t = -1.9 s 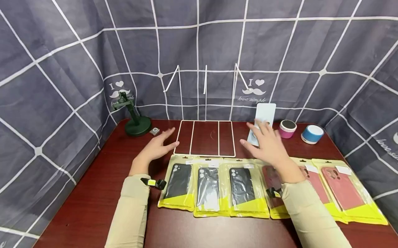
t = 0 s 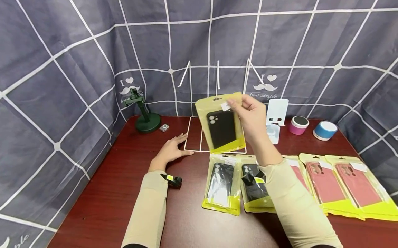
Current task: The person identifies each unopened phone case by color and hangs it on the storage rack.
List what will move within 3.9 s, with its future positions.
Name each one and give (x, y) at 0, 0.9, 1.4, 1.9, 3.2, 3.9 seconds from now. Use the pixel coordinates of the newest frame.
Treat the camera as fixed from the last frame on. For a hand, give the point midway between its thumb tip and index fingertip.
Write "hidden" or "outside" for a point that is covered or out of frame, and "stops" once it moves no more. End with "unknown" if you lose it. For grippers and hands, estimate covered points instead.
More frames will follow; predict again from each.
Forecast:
black phone case in yellow pouch: (221, 124) (223, 106) (222, 93) (218, 94) (224, 88) (224, 88)
right hand: (230, 101) (228, 83) (228, 76) (231, 80) (231, 165) (232, 158)

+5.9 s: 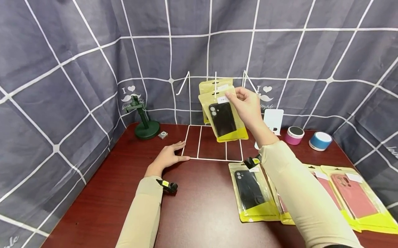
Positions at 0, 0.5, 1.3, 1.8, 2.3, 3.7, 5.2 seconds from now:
black phone case in yellow pouch: (223, 115) (219, 108) (216, 107) (216, 107) (216, 107) (216, 107) hidden
black phone case in yellow pouch: (252, 192) (252, 192) (252, 192) (252, 192) (252, 192) (240, 158) (217, 110)
right hand: (229, 94) (228, 90) (237, 93) (247, 122) (255, 165) (249, 139) (230, 93)

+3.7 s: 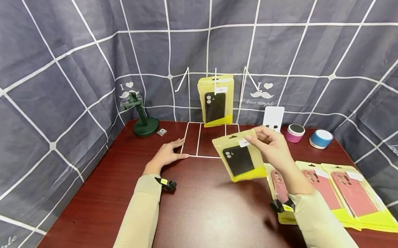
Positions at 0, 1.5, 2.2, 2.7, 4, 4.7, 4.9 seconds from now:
black phone case in yellow pouch: (240, 156) (217, 107) stops
pink phone case in yellow pouch: (281, 189) (281, 189) (281, 189) (281, 189) (281, 189) (289, 191) (288, 185)
right hand: (250, 137) (230, 90) (235, 100) (256, 140) (293, 169) (293, 161) (293, 157)

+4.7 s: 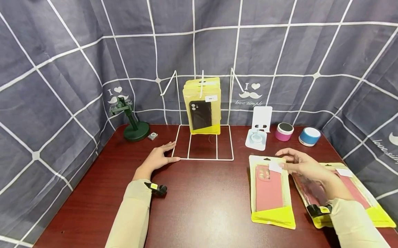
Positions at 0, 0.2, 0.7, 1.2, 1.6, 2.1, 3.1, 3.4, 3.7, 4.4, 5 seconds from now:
pink phone case in yellow pouch: (271, 190) (268, 185) (259, 151) (246, 125) (244, 119) (243, 116) (235, 103) stops
pink phone case in yellow pouch: (311, 193) (311, 193) (311, 193) (311, 193) (311, 193) (311, 193) (311, 193) (311, 193) (311, 193) (311, 193) (307, 203)
right hand: (281, 160) (281, 156) (279, 133) (268, 103) (267, 97) (264, 94) (254, 87) (259, 91) (269, 112) (304, 172) (296, 183)

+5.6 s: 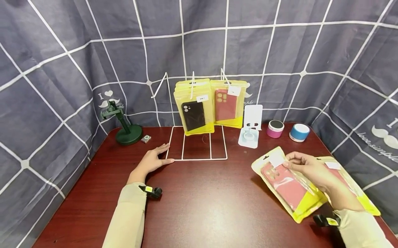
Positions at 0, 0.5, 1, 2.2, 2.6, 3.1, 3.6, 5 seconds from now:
pink phone case in yellow pouch: (287, 184) (272, 163) (248, 136) (228, 108) (227, 105) stops
right hand: (286, 164) (277, 150) (258, 122) (239, 98) (238, 95) (241, 96) (247, 104) (330, 171)

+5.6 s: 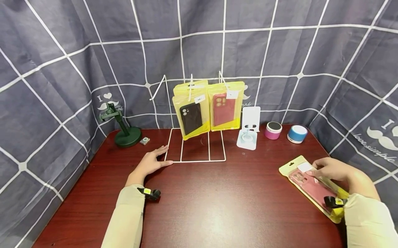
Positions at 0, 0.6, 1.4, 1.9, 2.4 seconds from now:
pink phone case in yellow pouch: (313, 188) (281, 151) (246, 113) (239, 118) (236, 117)
right hand: (313, 174) (287, 143) (253, 102) (245, 107) (243, 107)

